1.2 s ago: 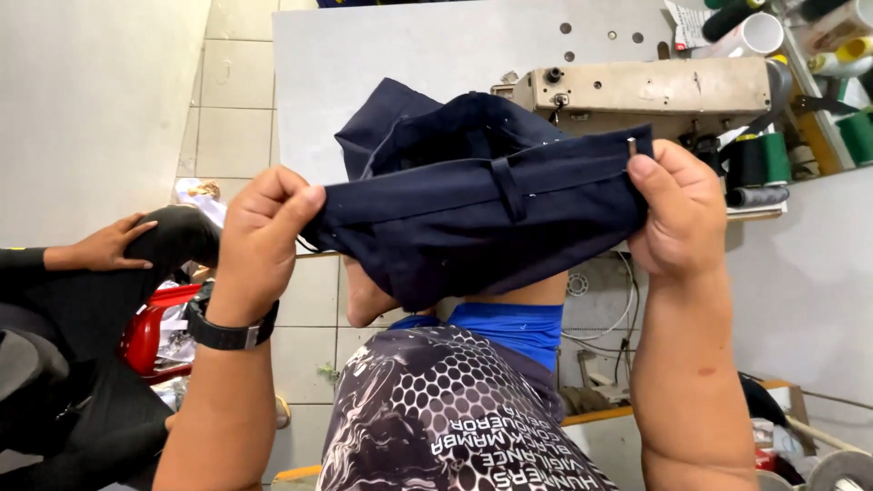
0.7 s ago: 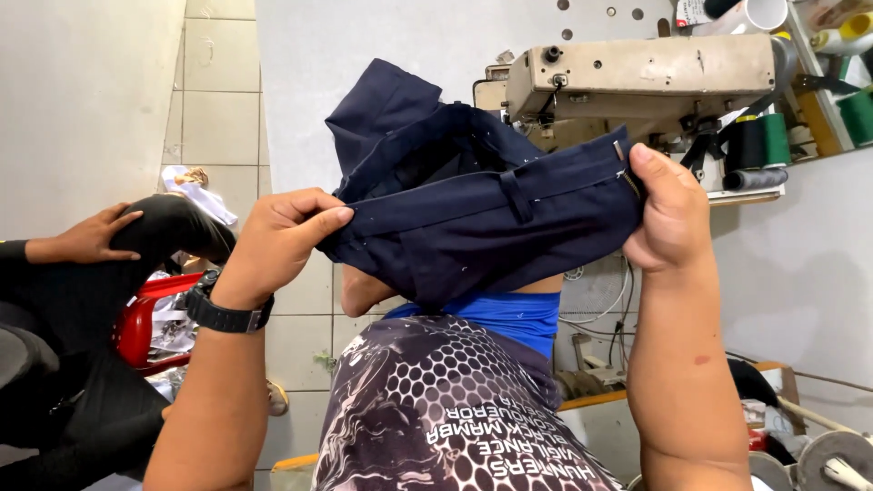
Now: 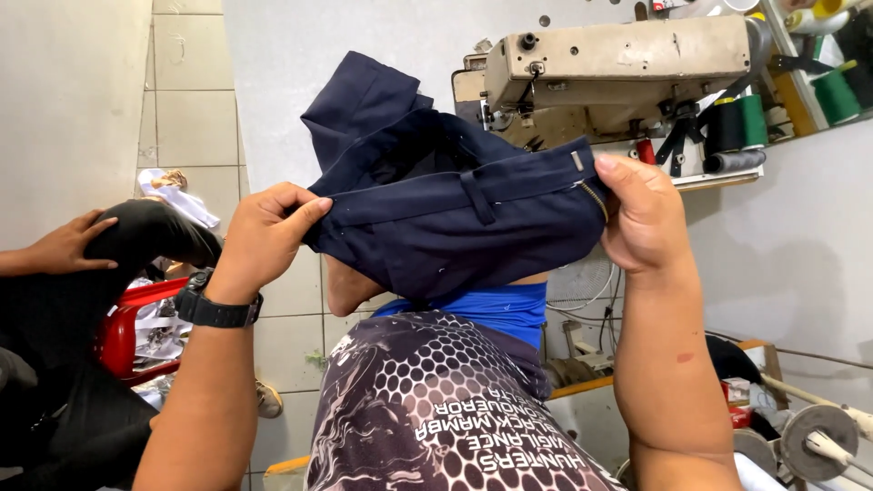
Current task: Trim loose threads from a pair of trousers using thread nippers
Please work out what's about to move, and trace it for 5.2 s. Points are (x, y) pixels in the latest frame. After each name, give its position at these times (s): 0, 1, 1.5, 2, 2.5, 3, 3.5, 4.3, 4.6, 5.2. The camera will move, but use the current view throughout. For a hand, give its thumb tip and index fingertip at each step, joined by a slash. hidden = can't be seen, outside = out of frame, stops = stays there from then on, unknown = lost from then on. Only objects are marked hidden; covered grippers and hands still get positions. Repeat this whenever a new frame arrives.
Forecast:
navy blue trousers: (443, 205) (472, 210) (489, 187) (470, 148) (432, 178) (432, 180) (433, 201) (427, 197) (413, 176) (406, 169)
left hand: (325, 200)/(326, 210) (425, 287)/(398, 273) (319, 229)/(306, 232) (212, 130)/(210, 126) (219, 75)/(198, 70) (231, 118)/(220, 106) (403, 261)/(417, 277) (396, 233)/(398, 237) (378, 113)/(379, 84) (404, 246)/(409, 223)
right hand: (600, 159)/(587, 168) (675, 184)/(684, 180) (793, 81)/(790, 91) (826, 56)/(809, 66) (697, 198)/(696, 192) (654, 278)/(651, 277) (548, 323)/(545, 321) (509, 351)/(510, 351) (395, 377)/(394, 371) (527, 156)/(547, 169)

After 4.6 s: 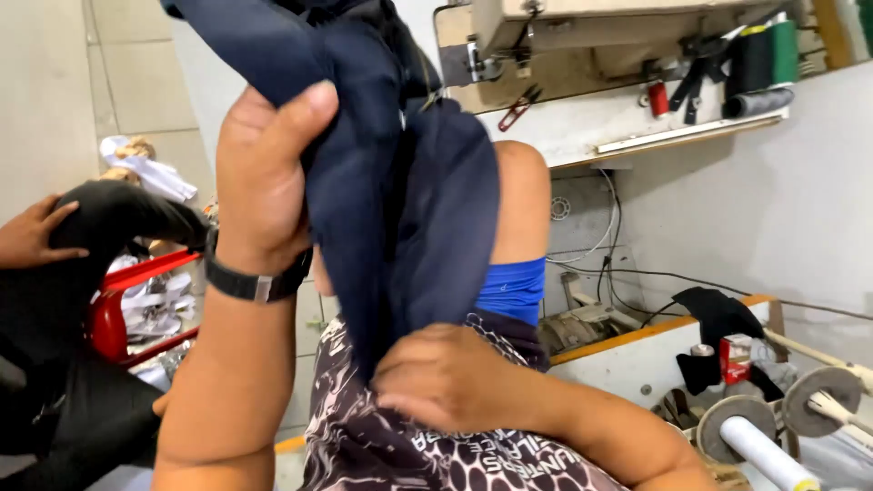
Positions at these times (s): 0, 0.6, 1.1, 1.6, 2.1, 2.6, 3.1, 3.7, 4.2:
navy blue trousers: (382, 170) (382, 140) (368, 140) (382, 171) (371, 202) stops
red thread nippers: (518, 108) (518, 108) (543, 83) (517, 196) (464, 309) (458, 346) (456, 347) (456, 340) (442, 344)
left hand: (327, 95)/(327, 51) (386, 231)/(390, 203) (375, 227)/(382, 205) (402, 283)/(413, 241) (410, 319)/(418, 268) (426, 333)/(424, 270) (425, 334)/(425, 274) (428, 337)/(428, 279) (428, 322)/(428, 295)
right hand: (379, 403)/(378, 391) (522, 108)/(544, 121) (546, 112)/(553, 111) (499, 213)/(500, 173) (469, 297)/(466, 259) (466, 328)/(467, 303) (463, 331)/(467, 313) (466, 327)/(469, 307) (453, 325)/(457, 307)

